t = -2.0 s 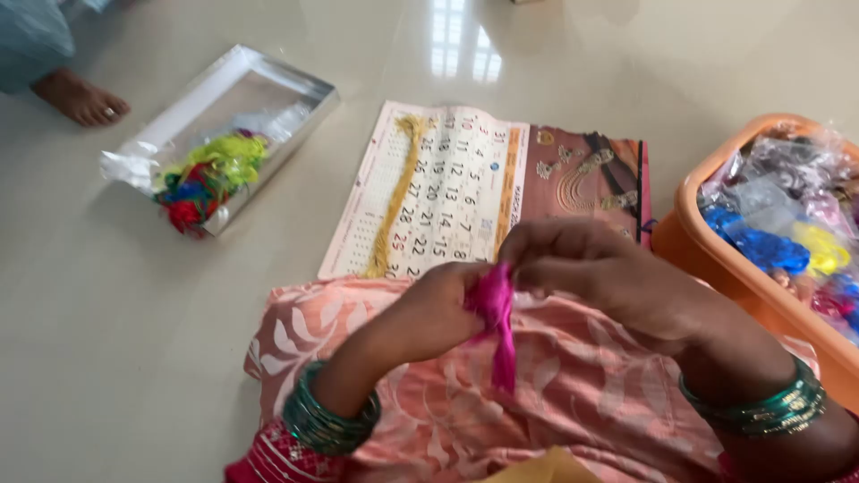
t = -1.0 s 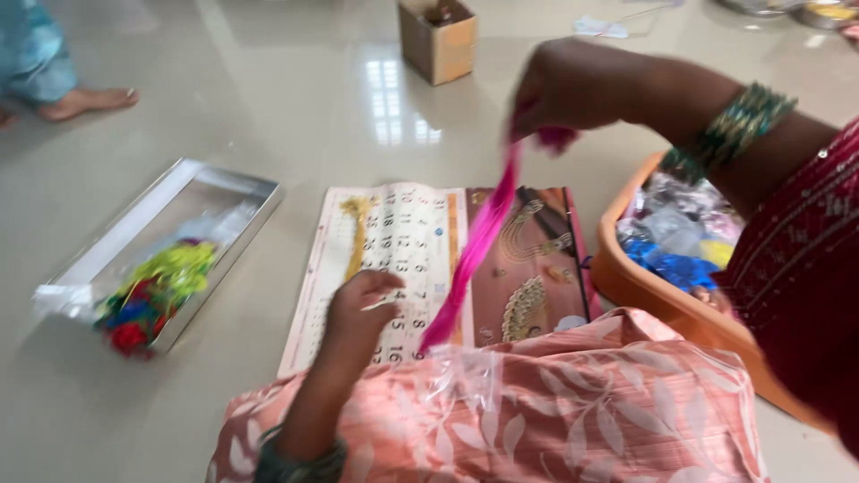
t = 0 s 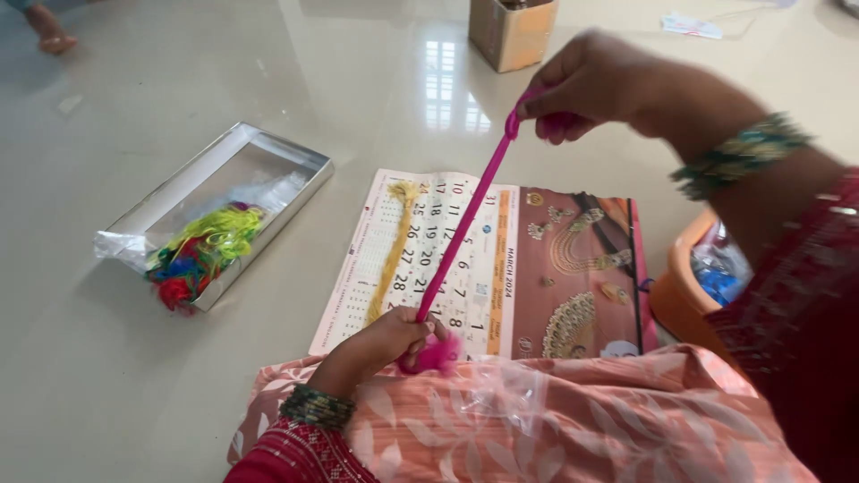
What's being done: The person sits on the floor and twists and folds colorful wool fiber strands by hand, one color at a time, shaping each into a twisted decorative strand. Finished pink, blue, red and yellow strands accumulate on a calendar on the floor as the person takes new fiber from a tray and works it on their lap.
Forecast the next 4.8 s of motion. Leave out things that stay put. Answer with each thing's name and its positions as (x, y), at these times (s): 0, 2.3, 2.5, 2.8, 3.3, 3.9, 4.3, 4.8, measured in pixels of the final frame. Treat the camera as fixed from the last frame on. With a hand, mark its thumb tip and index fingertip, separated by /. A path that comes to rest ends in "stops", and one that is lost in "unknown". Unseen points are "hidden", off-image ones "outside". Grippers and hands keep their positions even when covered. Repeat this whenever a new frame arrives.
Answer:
pink fiber strand: (466, 225) (419, 247) stops
blue fiber strand: hidden outside outside (681, 323) (670, 312) (596, 332) (555, 320) (535, 308)
red fiber in plastic packet: hidden (825, 322) outside (696, 380) (586, 348) stops
small clear plastic bag: hidden outside outside (683, 308) (672, 311) (599, 321) (544, 316) (508, 301)
right hand: (529, 105)/(529, 112) outside outside (752, 331)/(726, 316) (703, 317)/(689, 310) (703, 331)/(680, 319) (632, 324)/(619, 286) (611, 310)/(591, 299)

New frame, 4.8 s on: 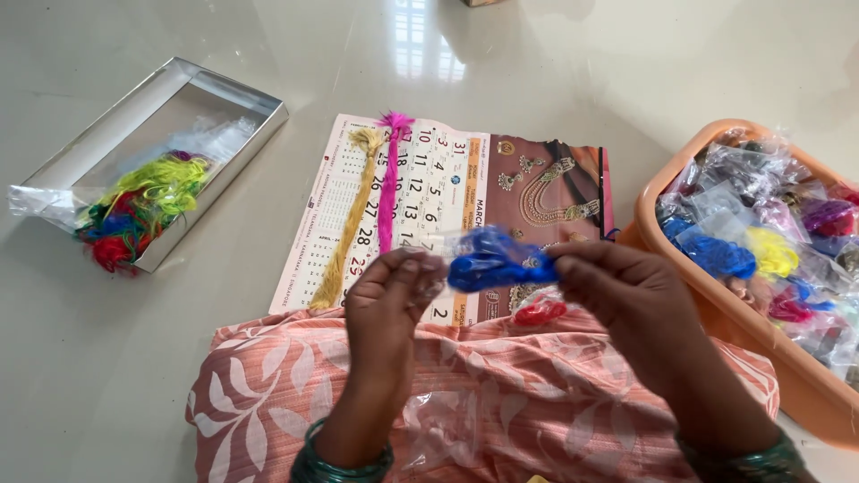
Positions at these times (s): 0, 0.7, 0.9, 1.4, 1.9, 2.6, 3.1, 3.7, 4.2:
blue fiber strand: (497, 266) (507, 292) (444, 294) (420, 308) (427, 300) (426, 332) (484, 287) stops
orange tray of fiber packets: (772, 255) (772, 255) (823, 291) (832, 335) (846, 410) (827, 397) stops
small clear plastic bag: (470, 258) (492, 354) (426, 357) (413, 371) (398, 387) (199, 460) hidden hidden hidden
left hand: (412, 261)/(422, 255) (518, 315)/(523, 312) (432, 281)/(445, 277) (408, 283)/(423, 283) (401, 272)/(471, 295) (237, 335)/(253, 325) (435, 409)/(429, 386) (503, 300)/(501, 287) (502, 295)/(492, 288)
right hand: (572, 266)/(553, 256) (611, 243)/(595, 208) (842, 394)/(858, 420) unknown

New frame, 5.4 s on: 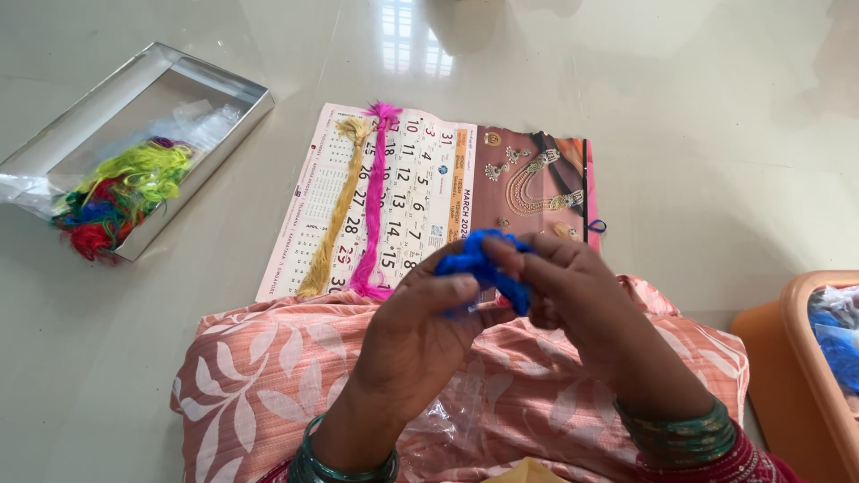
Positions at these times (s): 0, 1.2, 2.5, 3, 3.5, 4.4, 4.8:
blue fiber strand: (483, 266) (493, 295) (374, 374) (351, 366) (331, 384) (351, 378) (349, 378)
left hand: (462, 275)/(503, 244) (452, 271)/(461, 297) (258, 409)/(264, 376) (228, 386)/(232, 367) (386, 431)/(391, 415) (371, 441)/(378, 436) (362, 436)/(369, 430)
right hand: (523, 254)/(512, 269) (517, 358)/(496, 317) (502, 330)/(491, 308) (452, 369)/(444, 347) (431, 405)/(406, 406) (447, 426)/(452, 411) (447, 398)/(443, 396)

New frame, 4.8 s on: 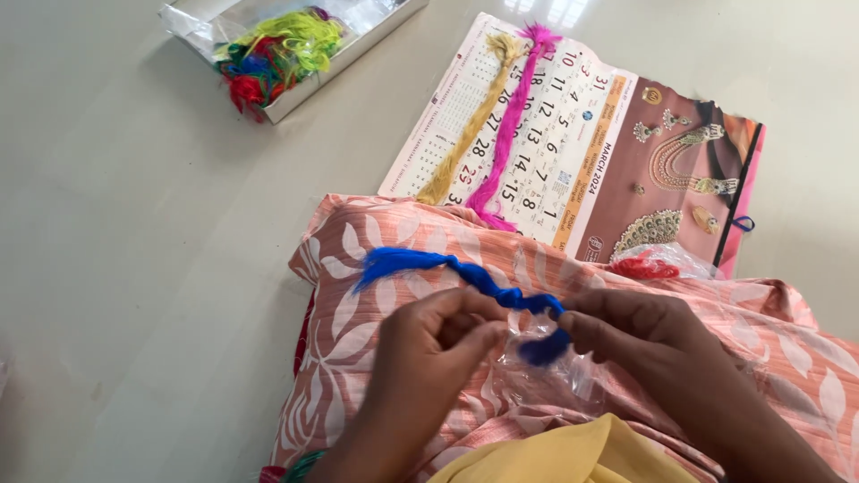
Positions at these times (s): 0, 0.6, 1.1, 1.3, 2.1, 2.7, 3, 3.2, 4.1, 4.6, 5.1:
blue fiber strand: (481, 279) (484, 284) (480, 272) (480, 272) (468, 258) (565, 283) (568, 279) (586, 245) (550, 286) (547, 298) (559, 310)
left hand: (497, 329)/(499, 328) (522, 329)/(537, 331) (483, 332)/(488, 335) (437, 318)/(428, 308) (447, 305)/(442, 285) (549, 301)/(550, 272) (557, 257)/(546, 233) (564, 217)/(549, 198) (537, 297)/(537, 295) (542, 297)/(547, 300) (547, 312)/(561, 327)
right hand: (577, 324)/(563, 324) (574, 323)/(544, 322) (592, 305)/(566, 294) (588, 313)/(585, 288) (477, 268)/(466, 262) (595, 280)/(547, 285) (586, 257)/(546, 258) (587, 213)/(550, 222) (564, 317)/(551, 294) (578, 320)/(582, 282) (591, 353)/(591, 303)

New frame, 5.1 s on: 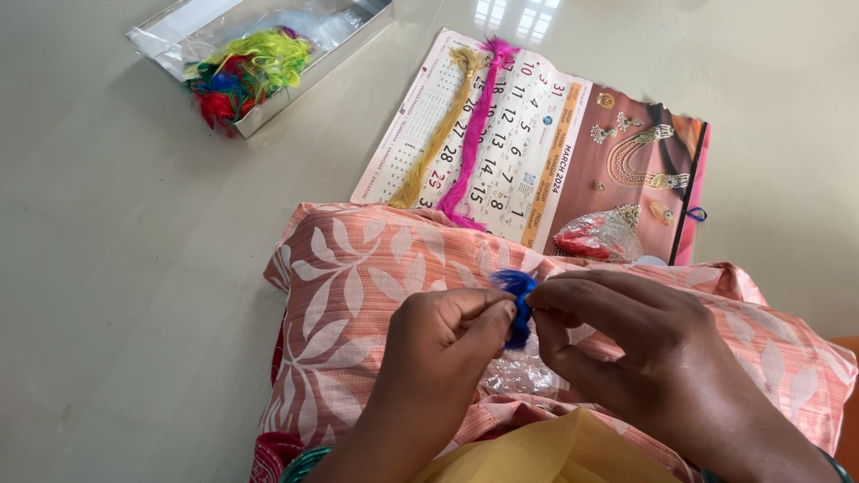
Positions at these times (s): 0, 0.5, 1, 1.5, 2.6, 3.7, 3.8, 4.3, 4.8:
blue fiber strand: (517, 306) (538, 301) (553, 309) (564, 292) (600, 278) (595, 304) (594, 296) (605, 293) (593, 285)
left hand: (507, 309)/(523, 322) (531, 322)/(525, 310) (562, 348)/(562, 329) (568, 321)/(563, 306) (592, 296)/(584, 296) (588, 294)/(596, 293) (586, 291)/(589, 293) (584, 286)/(587, 283) (565, 267)/(574, 265)
right hand: (550, 345)/(546, 297) (550, 319)/(563, 303) (574, 353)/(581, 334) (586, 318)/(599, 301) (622, 301)/(619, 257) (638, 297)/(616, 284) (664, 291)/(657, 262) (645, 292)/(629, 274) (645, 291)/(621, 269)

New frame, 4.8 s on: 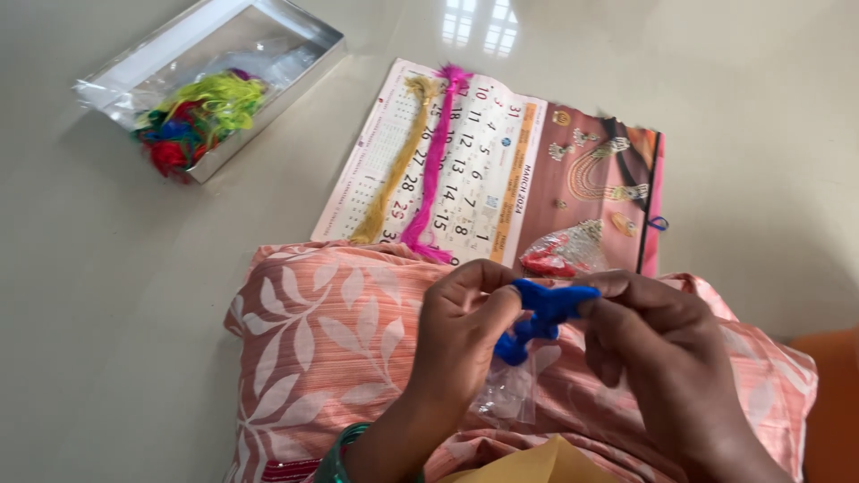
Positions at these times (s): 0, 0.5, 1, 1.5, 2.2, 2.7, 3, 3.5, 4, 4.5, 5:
blue fiber strand: (544, 309) (560, 297) (582, 301) (460, 341) (479, 292) (382, 310) (361, 320) (389, 319) (413, 336) (419, 352) (413, 355)
left hand: (517, 291)/(526, 287) (522, 292)/(536, 291) (505, 314)/(519, 354) (480, 293)/(493, 294) (490, 279)/(514, 273) (255, 258)/(276, 254) (266, 311)/(248, 296) (413, 340)/(409, 310) (416, 345)/(407, 326) (423, 348)/(432, 337) (444, 357)/(437, 338)
right hand: (595, 309)/(571, 288) (621, 249)/(628, 267) (727, 210)/(738, 245) (563, 374)/(526, 306) (513, 326)/(494, 281) (460, 330)/(443, 327) (444, 323)/(431, 342) (453, 330)/(434, 355) (466, 335)/(453, 303) (462, 355)/(456, 334) (465, 359)/(458, 337)

